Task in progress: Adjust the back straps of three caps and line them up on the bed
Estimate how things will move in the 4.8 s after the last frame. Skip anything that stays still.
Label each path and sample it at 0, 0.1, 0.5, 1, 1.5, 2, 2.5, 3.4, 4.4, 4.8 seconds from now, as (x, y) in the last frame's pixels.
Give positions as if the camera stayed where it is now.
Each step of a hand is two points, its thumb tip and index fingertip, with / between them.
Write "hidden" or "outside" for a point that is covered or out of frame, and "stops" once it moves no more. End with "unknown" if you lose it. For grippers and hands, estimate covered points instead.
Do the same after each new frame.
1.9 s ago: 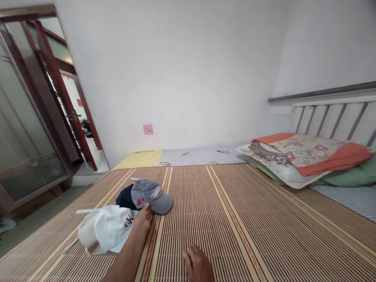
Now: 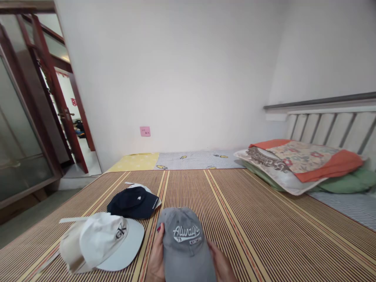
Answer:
gray "Always" baseball cap: (185, 241) (186, 240) (189, 204) (191, 229) (192, 229) (197, 229) (200, 233) (200, 233) (203, 237) (202, 236)
left hand: (168, 224)/(178, 215) (171, 221)/(182, 214) (169, 199)/(175, 197) (176, 230)/(178, 231) (177, 217)/(175, 222) (183, 221)/(180, 226) (186, 221)/(185, 227) (188, 218)/(187, 224) (193, 218)/(193, 223) (193, 217)/(191, 223)
right hand: (204, 232)/(196, 233) (208, 227)/(197, 229) (206, 202)/(202, 197) (211, 228)/(206, 230) (204, 234)/(202, 231) (216, 227)/(218, 230) unknown

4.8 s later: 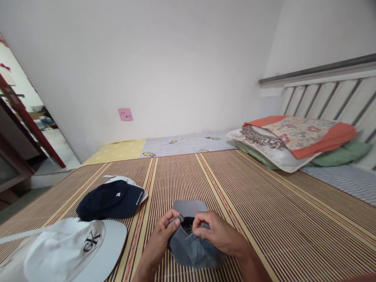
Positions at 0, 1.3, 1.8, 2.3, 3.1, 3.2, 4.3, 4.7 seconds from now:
gray "Always" baseball cap: (194, 239) (195, 241) (196, 241) (196, 243) (198, 248) (198, 249) (198, 245) (199, 245)
left hand: (181, 217)/(180, 223) (184, 221)/(182, 228) (187, 223)/(183, 232) (188, 224)/(183, 233) (199, 237)/(198, 251) (200, 238)/(198, 251) (194, 230)/(190, 234) (194, 229)/(190, 233)
right hand: (197, 232)/(195, 233) (186, 220)/(190, 221) (187, 218)/(185, 221) (191, 229)/(188, 227) (188, 228)/(191, 225) (186, 230)/(189, 227) (197, 226)/(194, 228) (197, 228)/(194, 228)

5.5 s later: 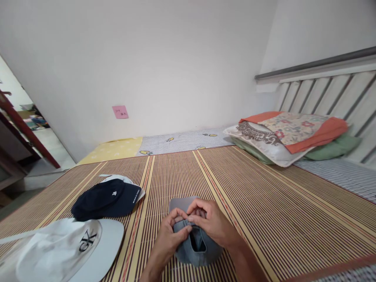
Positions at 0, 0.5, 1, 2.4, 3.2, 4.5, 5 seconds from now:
left hand: (193, 226)/(186, 221) (192, 223)/(185, 222) (186, 219)/(186, 220) (187, 217)/(183, 224) (186, 221)/(178, 228) (185, 220)/(186, 229) (181, 220)/(183, 229)
right hand: (189, 218)/(187, 217) (195, 218)/(195, 218) (194, 218)/(191, 218) (192, 230)/(185, 220) (193, 225)/(187, 219) (194, 216)/(189, 215) (198, 208)/(192, 208)

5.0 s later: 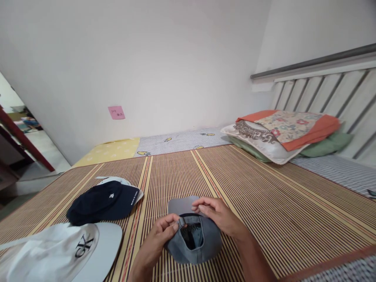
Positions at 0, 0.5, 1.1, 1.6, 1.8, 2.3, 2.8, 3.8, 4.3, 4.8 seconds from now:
left hand: (180, 221)/(183, 230) (172, 221)/(174, 236) (177, 223)/(176, 230) (172, 219)/(170, 222) (175, 219)/(173, 222) (181, 222)/(177, 217) (179, 222)/(175, 216) (179, 218)/(177, 211) (177, 217)/(172, 215) (179, 216)/(173, 224)
right hand: (198, 208)/(192, 209) (205, 220)/(205, 223) (184, 232)/(176, 221) (184, 222)/(180, 219) (187, 221)/(183, 219) (184, 218)/(184, 215) (181, 219)/(183, 215) (180, 218)/(180, 212) stops

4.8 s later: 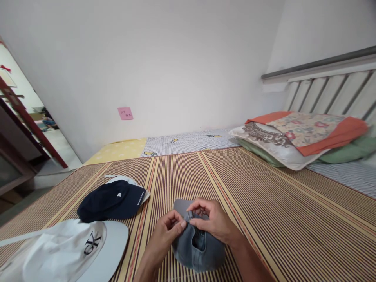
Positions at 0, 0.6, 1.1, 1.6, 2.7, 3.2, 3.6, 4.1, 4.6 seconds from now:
gray "Always" baseball cap: (197, 238) (194, 238) (192, 236) (189, 237) (184, 242) (192, 237) (185, 238) (184, 237) (192, 235)
left hand: (187, 220)/(180, 227) (178, 222)/(170, 230) (176, 229)/(176, 224) (167, 225)/(169, 218) (158, 214)/(165, 217) (165, 225)/(181, 220) unknown
right hand: (191, 222)/(188, 214) (196, 222)/(191, 213) (204, 222)/(203, 223) (207, 233)/(204, 230) (210, 206)/(192, 221) (212, 189)/(190, 194) (209, 196)/(193, 197) (204, 205)/(192, 205) (209, 196)/(195, 197)

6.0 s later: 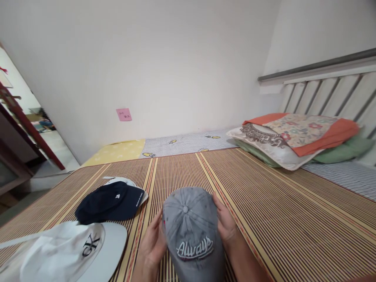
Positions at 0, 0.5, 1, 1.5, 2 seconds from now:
left hand: (164, 210)/(170, 206) (167, 215)/(172, 207) (166, 215)/(167, 214) (166, 215)/(166, 214) (165, 216)/(164, 214)
right hand: (209, 193)/(197, 198) (203, 201)/(202, 200) (205, 202)/(205, 201) (206, 203)/(205, 199) (207, 205)/(206, 198)

